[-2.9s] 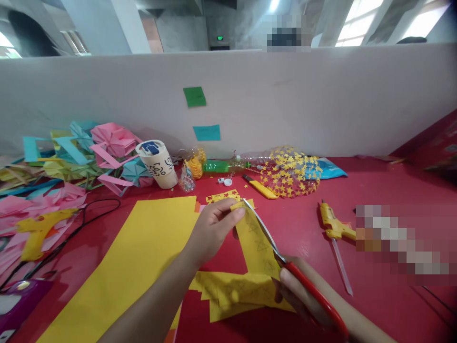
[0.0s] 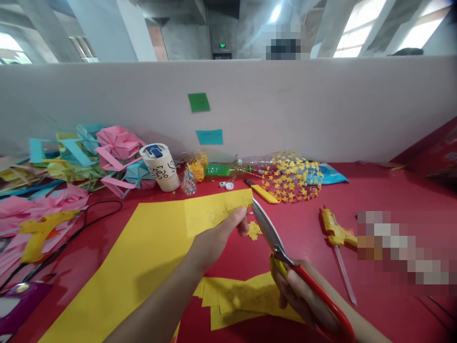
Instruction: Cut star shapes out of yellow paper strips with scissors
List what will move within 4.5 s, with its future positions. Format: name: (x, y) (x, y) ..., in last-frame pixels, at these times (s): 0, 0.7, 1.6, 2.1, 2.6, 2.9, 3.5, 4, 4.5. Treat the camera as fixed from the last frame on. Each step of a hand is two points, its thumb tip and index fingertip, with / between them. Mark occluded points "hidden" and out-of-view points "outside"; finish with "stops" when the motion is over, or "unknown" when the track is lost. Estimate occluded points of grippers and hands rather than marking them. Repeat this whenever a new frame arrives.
yellow paper strip with drawn stars: (216, 212) (211, 211) (209, 206) stops
left hand: (238, 211)/(243, 235) (238, 208)/(238, 233) (236, 209)/(237, 232) (236, 209)/(236, 233) (237, 208)/(233, 234) stops

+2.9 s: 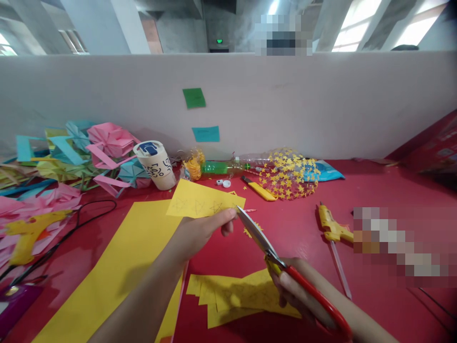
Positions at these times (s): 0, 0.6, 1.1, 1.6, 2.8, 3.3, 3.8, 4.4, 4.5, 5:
red-handled scissors: (273, 258) (273, 258) (273, 259) (273, 258) (268, 264) (265, 265) (265, 266) (271, 262) stops
yellow paper strip with drawn stars: (204, 201) (204, 201) (204, 200) (205, 202) hidden hidden (217, 244) (210, 209) (209, 196) (218, 176)
right hand: (273, 273)/(283, 294) (273, 274)/(282, 298) (271, 271)/(284, 294) (272, 271)/(281, 291) (269, 278)/(272, 299) (266, 278)/(263, 303) (263, 277)/(265, 301) (264, 276)/(275, 299) (262, 278)/(275, 298) (266, 278)/(277, 294)

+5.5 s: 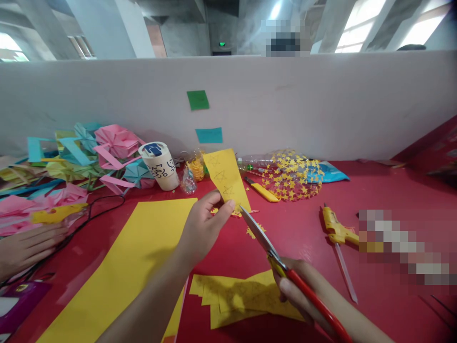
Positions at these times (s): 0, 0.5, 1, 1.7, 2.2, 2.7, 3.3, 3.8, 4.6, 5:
yellow paper strip with drawn stars: (226, 178) (228, 180) (229, 179) (230, 180) (223, 180) (216, 187) (221, 187) (215, 195) stops
left hand: (232, 200)/(234, 210) (233, 202)/(235, 208) (234, 202)/(237, 206) (232, 203)/(239, 204) (234, 203)/(236, 208) (240, 209)/(242, 218) (233, 216)/(236, 219) (241, 211)/(241, 221) stops

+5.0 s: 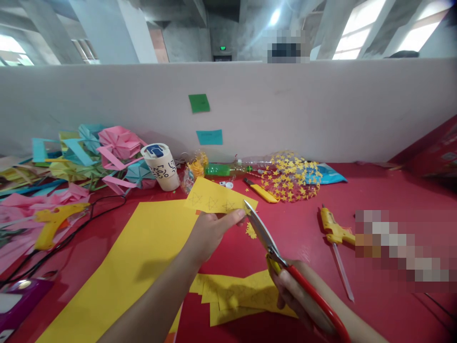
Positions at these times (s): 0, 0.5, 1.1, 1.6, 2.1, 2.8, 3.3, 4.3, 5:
yellow paper strip with drawn stars: (216, 197) (237, 178) (245, 182) (230, 183) (239, 179) (236, 181) (236, 181) (266, 187) (266, 193)
left hand: (243, 210)/(242, 221) (232, 201)/(231, 211) (233, 205)/(226, 213) (241, 207)/(241, 216) (241, 206)/(242, 214) (244, 208)/(247, 210) (244, 208)/(247, 210) (235, 206)/(235, 202) (234, 208)/(233, 201)
right hand: (272, 272)/(284, 296) (269, 271)/(278, 292) (268, 268)/(280, 287) (269, 269)/(281, 290) (271, 271)/(282, 292) (271, 267)/(284, 289) (272, 268)/(277, 293) (269, 267)/(281, 287) (265, 270)/(282, 292)

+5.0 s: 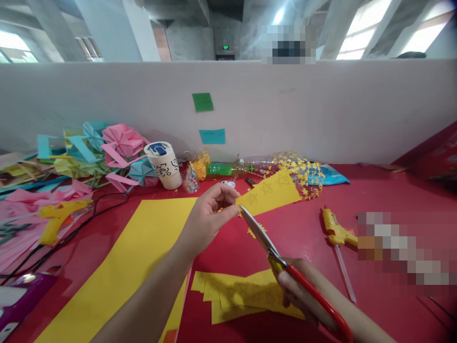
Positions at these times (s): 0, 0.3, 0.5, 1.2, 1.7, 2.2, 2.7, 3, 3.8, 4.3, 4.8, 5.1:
yellow paper strip with drawn stars: (270, 192) (271, 195) (269, 194) (259, 183) (261, 184) (254, 179) (253, 180) (254, 180) (277, 203) (277, 225) (278, 232) (272, 236)
left hand: (238, 207)/(237, 200) (238, 206)/(237, 199) (238, 206)/(236, 198) (240, 210)/(236, 216) (239, 212)/(233, 215) (245, 210)/(240, 216) (246, 212)/(241, 219) (246, 211)/(242, 219) (238, 207)/(238, 212) (239, 211)/(236, 215) (243, 207)/(243, 216) (240, 206)/(239, 217)
right hand: (268, 269)/(285, 291) (265, 270)/(284, 288) (269, 270)/(284, 289) (274, 271)/(288, 290) (273, 272)/(289, 293) (280, 276)/(285, 297) (273, 274)/(287, 291) (272, 277)/(289, 292) (271, 273)/(283, 290) (270, 270)/(284, 291) (275, 267)/(281, 289) (276, 268)/(284, 288)

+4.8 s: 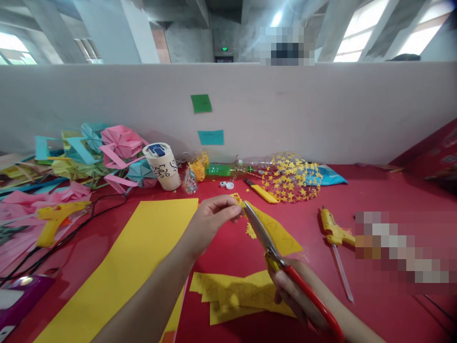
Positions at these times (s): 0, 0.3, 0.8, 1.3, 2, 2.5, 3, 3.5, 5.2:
red-handled scissors: (275, 257) (275, 256) (274, 257) (274, 258) (274, 258) (274, 259) (273, 260) (272, 260) (330, 222)
yellow paper strip with drawn stars: (275, 232) (269, 236) (269, 236) (255, 236) (261, 237) (273, 232) (274, 209) (271, 208) (285, 229)
left hand: (240, 208)/(241, 216) (238, 206)/(237, 218) (238, 208)/(236, 219) (236, 210)/(232, 221) (236, 209)/(233, 220) (237, 209)/(234, 216) (242, 213)/(233, 221) (243, 215)/(232, 224) (250, 234)/(246, 243)
right hand: (272, 267)/(279, 289) (273, 268)/(282, 288) (269, 268)/(279, 289) (269, 271)/(283, 294) (267, 275)/(285, 292) (271, 271)/(282, 292) (278, 276)/(285, 297) (271, 275)/(284, 297) (296, 233)/(307, 235)

